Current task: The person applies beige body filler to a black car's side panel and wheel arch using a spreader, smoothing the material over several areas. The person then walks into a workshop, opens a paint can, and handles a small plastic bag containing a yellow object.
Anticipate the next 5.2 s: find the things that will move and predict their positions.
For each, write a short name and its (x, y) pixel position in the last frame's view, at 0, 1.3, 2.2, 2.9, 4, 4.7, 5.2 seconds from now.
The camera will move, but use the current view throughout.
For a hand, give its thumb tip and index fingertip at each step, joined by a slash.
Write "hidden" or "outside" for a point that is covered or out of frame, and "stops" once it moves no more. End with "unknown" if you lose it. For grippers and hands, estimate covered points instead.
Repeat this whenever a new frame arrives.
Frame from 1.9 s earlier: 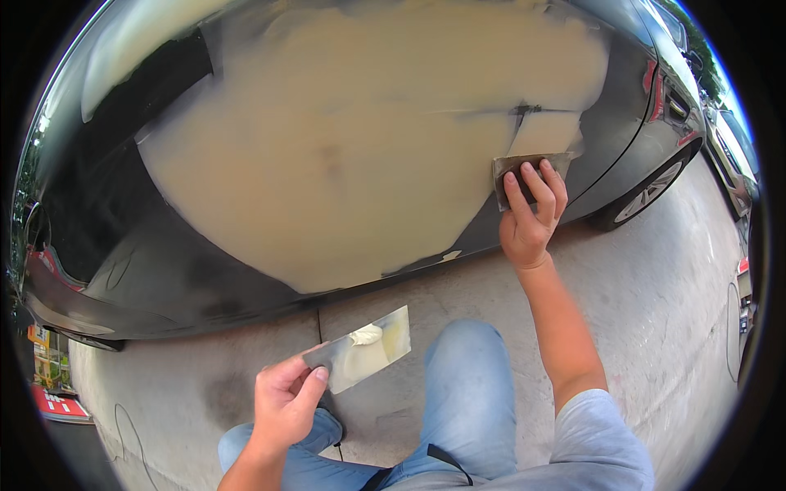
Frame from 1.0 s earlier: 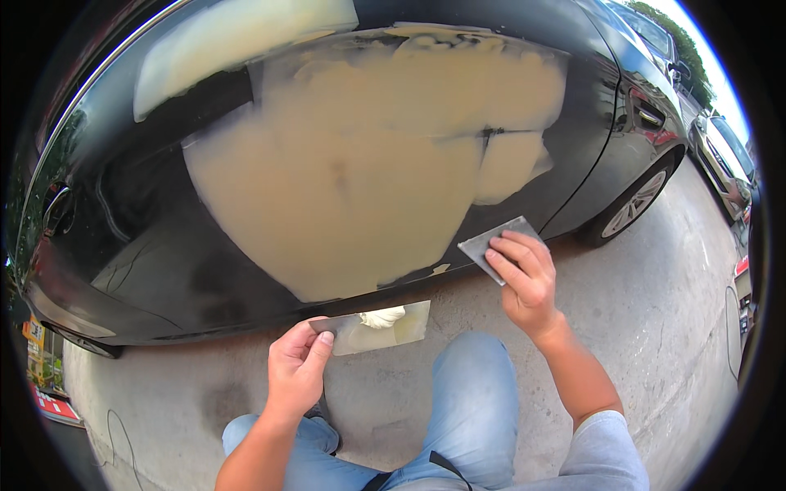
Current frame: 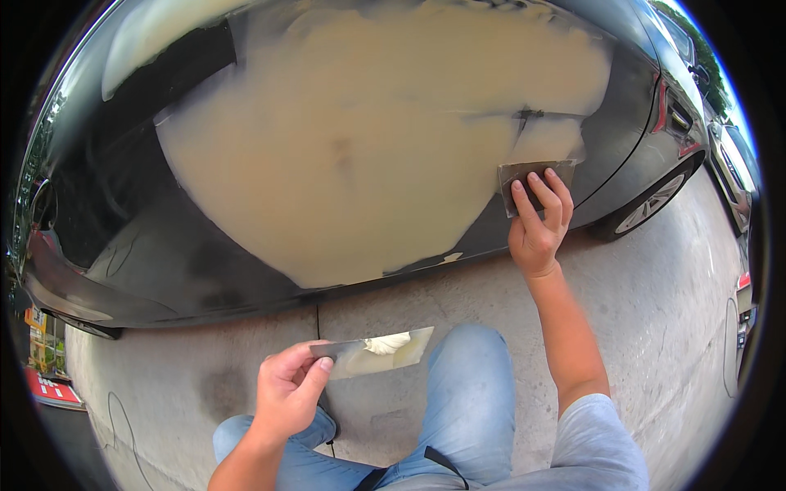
long narrow metal putty blade: (372, 354) (385, 348) (385, 345) (401, 381) (370, 335) (380, 355) (380, 352)
wide dark metal filler spreader: (533, 184) (573, 176) (436, 326) (429, 331) (401, 315) (476, 346) (450, 378)
left hand: (328, 360)/(335, 346) (340, 349)/(346, 335) (339, 334)/(352, 332) (368, 356)/(381, 350) (364, 354)/(370, 325) (367, 388)/(375, 381) (379, 394)/(391, 380)
right hand: (525, 205)/(515, 184) (566, 202)/(566, 173) (455, 335)/(436, 327) (435, 328)/(426, 324) (416, 302)/(408, 293) (471, 324)/(457, 322) (442, 358)/(431, 358)

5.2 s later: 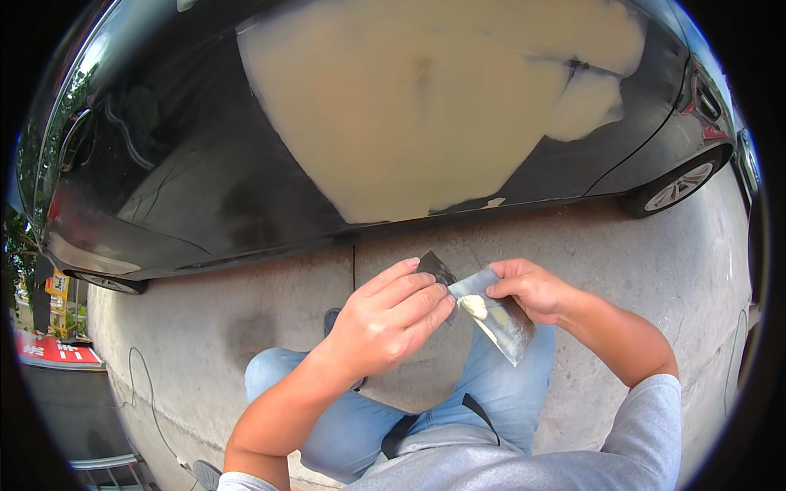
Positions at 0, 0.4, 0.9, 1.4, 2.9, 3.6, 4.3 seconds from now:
long narrow metal putty blade: (436, 273) (411, 268) (351, 337) (222, 328) hidden hidden (27, 254)
wide dark metal filler spreader: (494, 313) (535, 228) (377, 276) (211, 303) (21, 286) (24, 306) (27, 249)
left hand: (432, 317)/(446, 301) (375, 275)/(378, 271) (309, 345)/(320, 340) (202, 332)/(209, 324) unknown
right hand: (488, 293)/(477, 292) (562, 209)/(544, 187) (405, 267)/(376, 260) (229, 303)/(204, 302) (21, 276)/(20, 279) (24, 300)/(24, 300) (26, 255)/(26, 250)

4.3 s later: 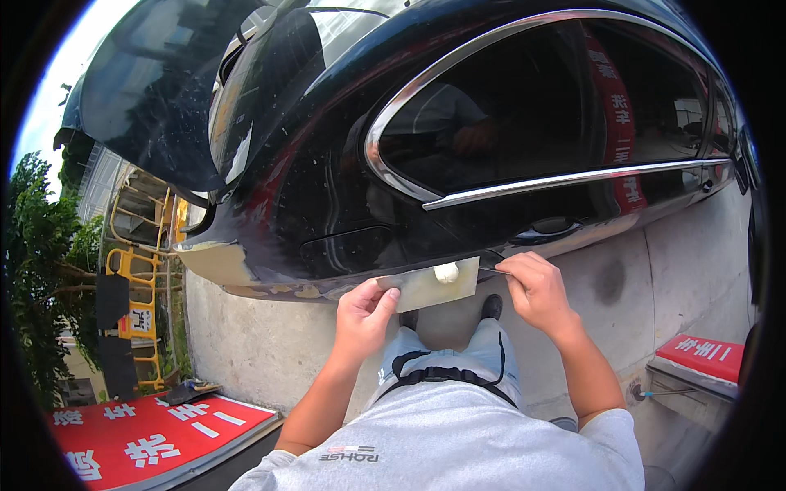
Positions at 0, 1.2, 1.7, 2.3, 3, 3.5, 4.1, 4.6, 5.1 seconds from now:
long narrow metal putty blade: (429, 285) (399, 341) (407, 358) (393, 342) (389, 342) (394, 341) (444, 327) (479, 321) (493, 315)
wide dark metal filler spreader: (491, 261) (473, 379) (494, 310) (510, 281) (493, 286) (484, 276) (482, 322) (490, 338) (501, 323)
left hand: (396, 292)/(401, 283) (392, 328)/(390, 330) (396, 350)/(395, 351) (387, 335)/(387, 336) (388, 336)/(387, 337) (388, 333)/(389, 334) (434, 316)/(436, 313) (470, 311)/(472, 308) (484, 316)/(490, 312)
right hand: (513, 276)/(503, 265) (486, 384)/(491, 370) (499, 312)/(502, 305) (506, 284)/(512, 280) (488, 288)/(499, 284) (474, 281)/(489, 276) (485, 328)/(484, 320) (496, 347)/(494, 341) (506, 325)/(508, 320)

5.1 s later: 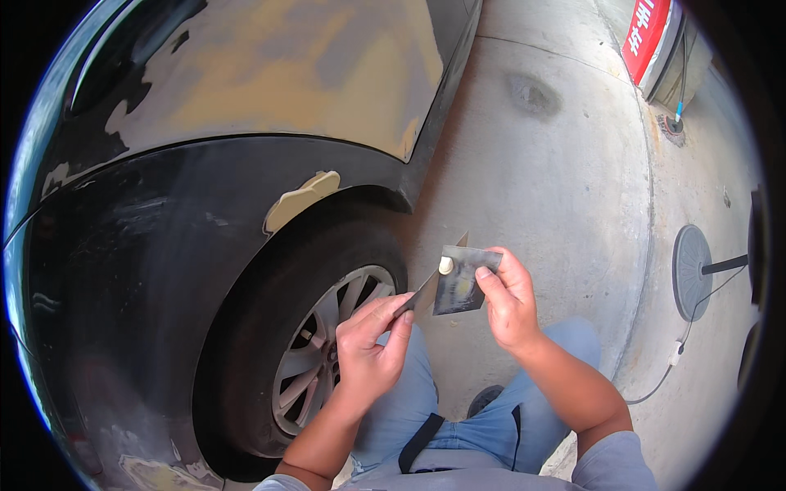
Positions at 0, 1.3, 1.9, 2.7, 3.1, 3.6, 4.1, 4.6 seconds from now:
long narrow metal putty blade: (425, 288) (326, 387) (339, 383) (360, 372) (333, 345) (348, 356) (357, 366) (356, 369)
wide dark metal filler spreader: (464, 279) (354, 186) (294, 225) (381, 362) (400, 322) (393, 250) (378, 203) (349, 188)
left hand: (411, 314)/(411, 293) (299, 407)/(297, 392) (315, 401)/(314, 387) (321, 372)/(324, 363) (307, 370)/(306, 355) (325, 378)/(324, 361) (333, 385)/(335, 374) (334, 386)/(336, 376)
right hand: (480, 269)/(470, 259) (357, 204)/(357, 177) (297, 260)/(296, 220) (416, 365)/(380, 362) (411, 313)/(400, 305) (404, 242)/(392, 230) (382, 192)/(379, 180) (345, 209)/(350, 178)

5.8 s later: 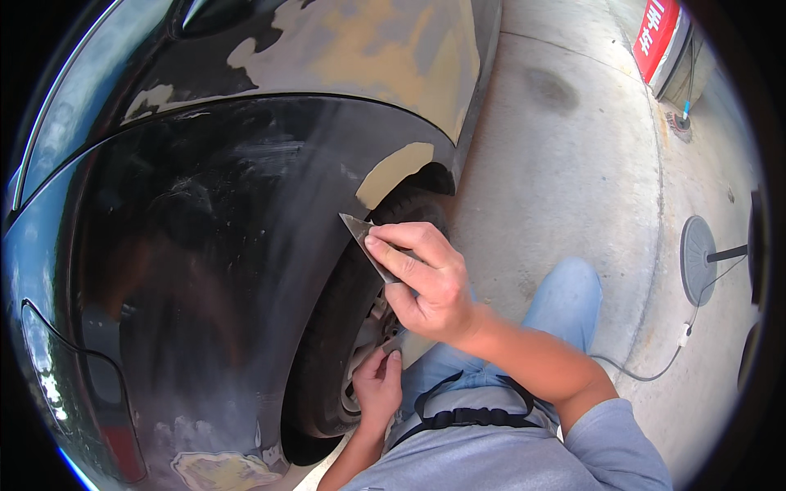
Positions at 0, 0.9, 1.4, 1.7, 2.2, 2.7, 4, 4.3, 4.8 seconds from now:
long narrow metal putty blade: (405, 346) (427, 346) (426, 345) (423, 340) (422, 339) (425, 346) (426, 345) (425, 347) (433, 336)
wide dark metal filler spreader: (367, 243) (447, 161) (416, 181) (391, 243) (458, 302) (454, 172) (380, 189) (350, 232) (483, 312)
left hand: (397, 352)/(398, 348) (392, 360)/(393, 348) (394, 360)/(395, 349) (386, 353)/(389, 342) (380, 349)/(382, 339) (390, 356)/(394, 349) (394, 355)/(398, 349) (395, 353)/(399, 348) (386, 341)/(389, 332)
right hand: (397, 268)/(373, 241) (465, 163)/(459, 157) (444, 175)/(433, 170) (439, 235)/(417, 231) (495, 291)/(474, 291) (459, 166)/(455, 147) (406, 224)/(381, 187) (387, 260)/(348, 230) (499, 310)/(475, 308)

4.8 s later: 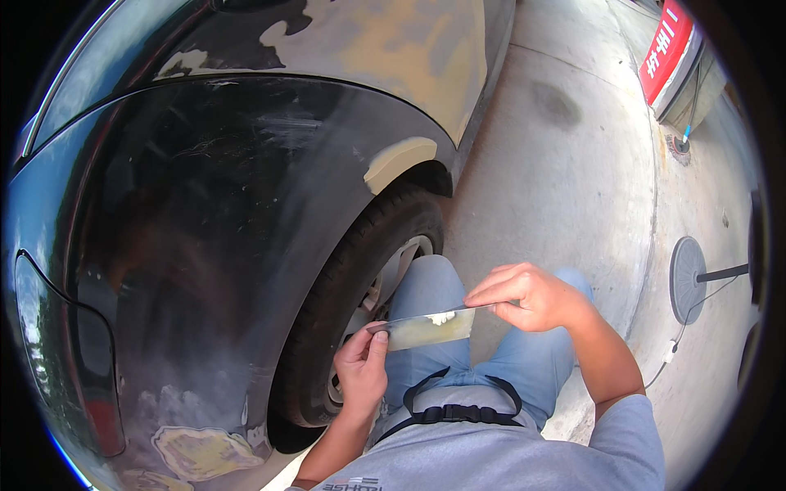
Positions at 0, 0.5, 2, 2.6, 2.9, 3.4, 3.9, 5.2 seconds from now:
long narrow metal putty blade: (425, 329) (407, 315) (405, 323) (406, 324) (406, 325) (405, 326) (403, 336) (412, 334)
wide dark metal filler spreader: (476, 306) (471, 198) (456, 173) (443, 150) (433, 148) (400, 159) (351, 221) (446, 151)
left hand: (379, 331)/(382, 322) (375, 331)/(377, 321) (382, 340)/(385, 335) (384, 339)/(386, 337) (385, 340)/(387, 335) (385, 342)/(388, 336) (381, 343)/(382, 335) (382, 343)/(384, 341)
right hand: (492, 305)/(469, 301) (482, 193)/(474, 187) (461, 163)/(453, 151) (448, 168)/(444, 143) (438, 170)/(433, 139) (416, 190)/(401, 155) (397, 250)/(359, 220) (446, 167)/(446, 144)

